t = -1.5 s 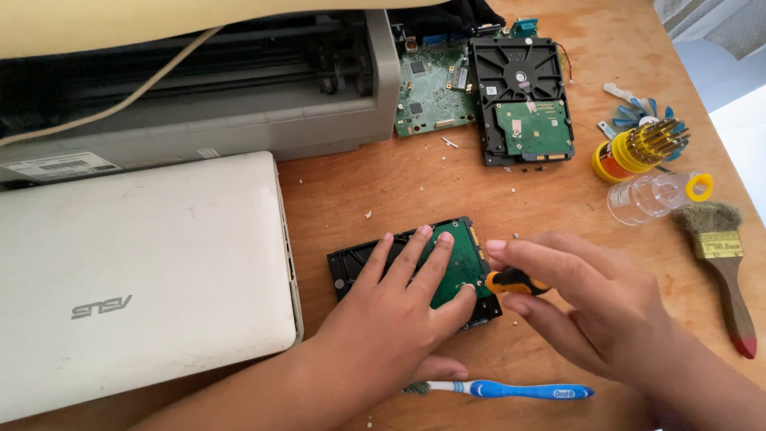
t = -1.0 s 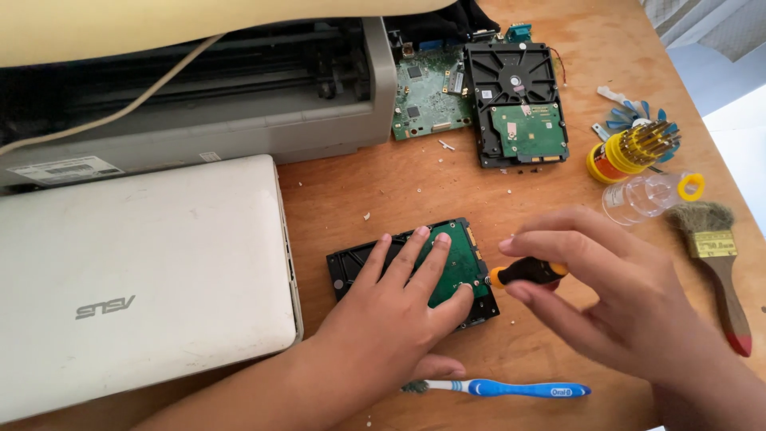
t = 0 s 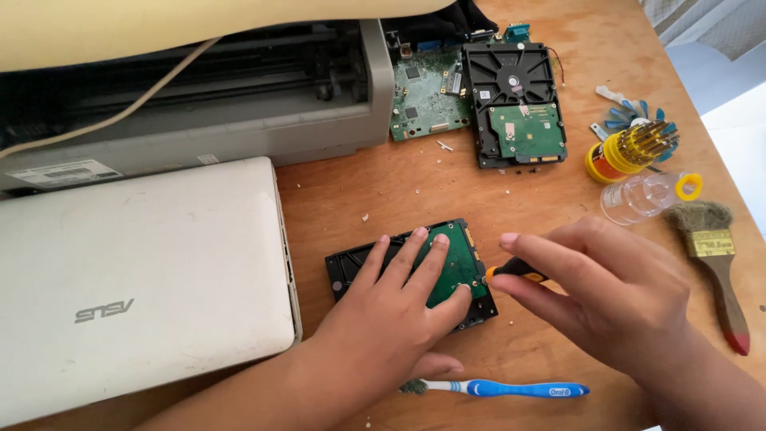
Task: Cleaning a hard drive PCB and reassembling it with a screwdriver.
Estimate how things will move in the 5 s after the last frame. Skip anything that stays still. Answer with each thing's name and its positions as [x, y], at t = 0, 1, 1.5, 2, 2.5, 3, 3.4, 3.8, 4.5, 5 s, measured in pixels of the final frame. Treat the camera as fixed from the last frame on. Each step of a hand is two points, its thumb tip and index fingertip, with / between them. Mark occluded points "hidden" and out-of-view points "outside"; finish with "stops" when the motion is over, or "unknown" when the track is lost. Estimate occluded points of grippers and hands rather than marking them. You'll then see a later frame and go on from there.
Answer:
orange and black screwdriver: [517, 271] [511, 269] [506, 284] [505, 285] [507, 291] [502, 288] [513, 294] [523, 297] [509, 299] [510, 302]
black hard drive with green circuit board: [416, 279] [417, 294] [406, 283] [406, 281] [405, 288] [404, 289] stops
left hand: [461, 376]/[462, 292] [520, 291]/[492, 270] [463, 315]/[485, 240] [464, 315]/[480, 244] [456, 323]/[471, 248] [451, 326]/[478, 240] [536, 330]/[520, 221] [545, 325]/[534, 203] [526, 322]/[536, 183] [516, 326]/[529, 175]
right hand: [498, 279]/[509, 241] [518, 289]/[502, 240] [501, 305]/[497, 262] [502, 307]/[493, 260] [499, 311]/[494, 262] [488, 307]/[500, 265] [508, 308]/[520, 264] [521, 316]/[538, 278] [516, 323]/[533, 280] [546, 330]/[531, 305]

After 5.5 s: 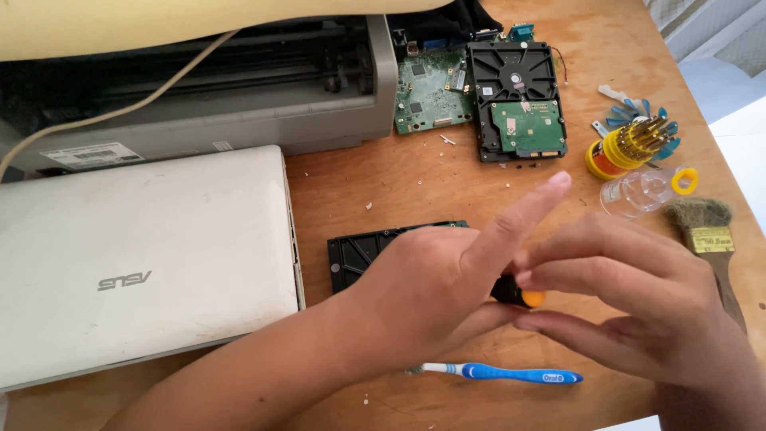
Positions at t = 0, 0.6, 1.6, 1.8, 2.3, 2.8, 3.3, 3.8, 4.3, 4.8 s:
orange and black screwdriver: [515, 291] [517, 305] [569, 215] [548, 221] [528, 225] [555, 246] [556, 263] [565, 284] [461, 320] [446, 312]
black hard drive with green circuit board: [406, 274] [406, 274] [411, 284] [412, 280] [425, 275] [419, 281] stops
left hand: [543, 314]/[549, 188] [511, 322]/[545, 185] [410, 349]/[454, 212] [411, 342]/[456, 212] [430, 337]/[471, 203] [503, 246]/[512, 248] [504, 248]/[497, 228] [507, 275]/[502, 234] [452, 186]/[454, 151] [466, 205]/[452, 151]
right hand: [521, 319]/[527, 286] [510, 340]/[525, 295] [549, 217]/[524, 204] [524, 227]/[526, 228] [513, 233]/[517, 231] [513, 244]/[521, 243] [507, 242]/[515, 240] [514, 263]/[520, 262] [445, 320]/[445, 315] [451, 317]/[442, 305]

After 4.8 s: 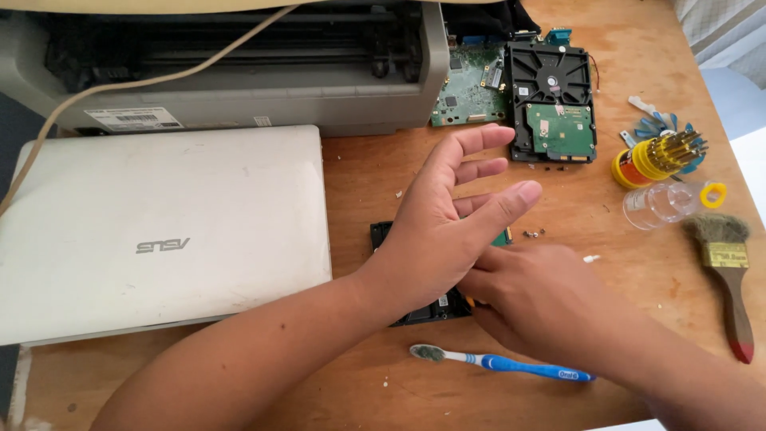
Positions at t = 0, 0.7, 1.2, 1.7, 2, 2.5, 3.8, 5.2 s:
orange and black screwdriver: [474, 300] [474, 281] [473, 267] [547, 296] [525, 297] [521, 302] [512, 303] [522, 310]
black hard drive with green circuit board: [443, 268] [443, 268] [443, 268] [448, 266] [445, 265] [448, 265] [449, 265] [474, 258]
left hand: [530, 192]/[510, 141] [581, 336]/[634, 289] [453, 340]/[468, 318] [464, 350]/[463, 290] [465, 349]/[459, 288] [466, 344]/[463, 287] [465, 343]/[461, 285] [526, 330]/[508, 305]
right hand: [479, 305]/[469, 293] [481, 281]/[486, 276] [487, 280]/[491, 279] [543, 314]/[545, 259] [517, 316]/[518, 264] [511, 318]/[510, 267] [517, 327]/[507, 279] [537, 344]/[528, 289]

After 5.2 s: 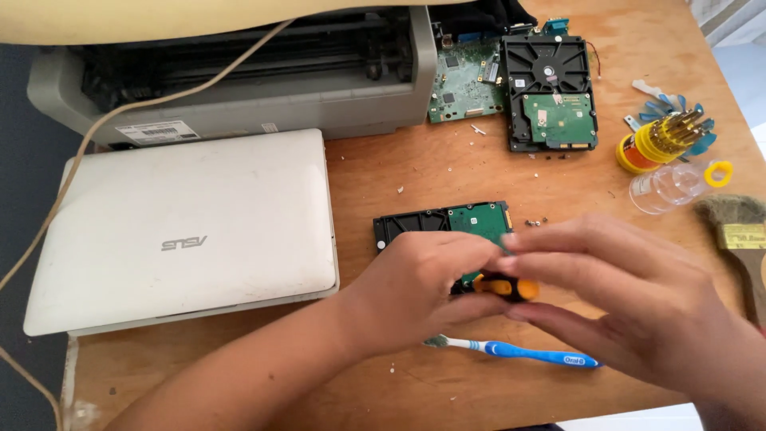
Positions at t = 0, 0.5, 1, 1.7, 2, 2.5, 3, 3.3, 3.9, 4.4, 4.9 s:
orange and black screwdriver: [503, 286] [501, 288] [510, 284] [497, 305] [512, 265] [501, 280] [505, 282] [506, 276] [595, 218] [574, 224] [522, 208]
left hand: [508, 306]/[492, 284] [508, 314]/[517, 266] [506, 299]/[508, 275] [492, 325]/[506, 299] [499, 304]/[510, 237] [504, 305]/[518, 279] [504, 303]/[510, 276] [503, 296]/[501, 272] [468, 309]/[452, 213] [468, 307]/[470, 218] [464, 310]/[465, 235]
right hand: [516, 318]/[503, 265] [526, 319]/[526, 291] [508, 313]/[530, 279] [527, 330]/[504, 291] [537, 274]/[532, 245] [526, 311]/[509, 280] [532, 315]/[517, 274] [521, 302]/[502, 255] [565, 220]/[552, 215] [547, 222]/[553, 223] [493, 211]/[496, 208]

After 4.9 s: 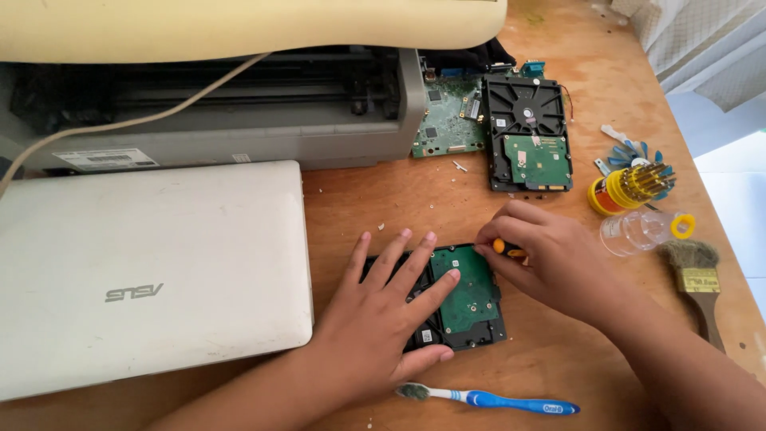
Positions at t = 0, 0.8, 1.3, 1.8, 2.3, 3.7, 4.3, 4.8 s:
orange and black screwdriver: [510, 249] [490, 283] [503, 266] [555, 230] [526, 234] [523, 236] [515, 242] [522, 236]
right hand: [481, 250]/[483, 247] [490, 271]/[480, 254] [481, 253]/[486, 258] [547, 231]/[547, 203] [524, 236]/[522, 209] [521, 241]/[518, 211] [511, 253]/[509, 212] [518, 244]/[517, 198]

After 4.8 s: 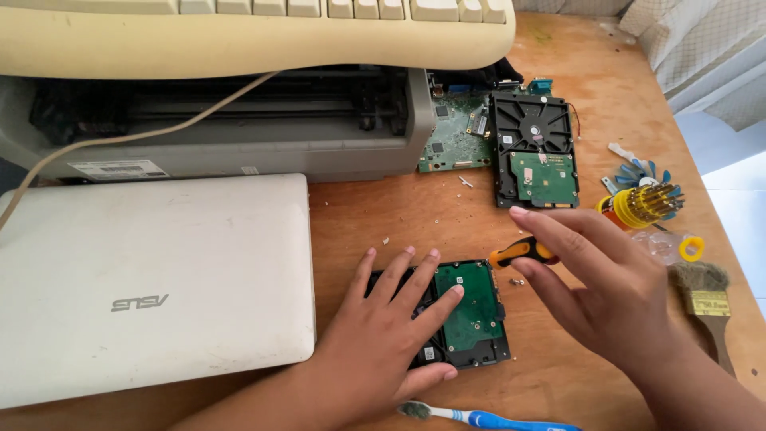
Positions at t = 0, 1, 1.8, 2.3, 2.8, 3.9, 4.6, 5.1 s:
right hand: [520, 259]/[520, 214] [526, 262]/[547, 233] [525, 255]/[539, 237] [531, 261]/[557, 241] [537, 265]/[525, 232] [539, 263]/[513, 246] [516, 278]/[508, 238] [532, 262]/[516, 229]

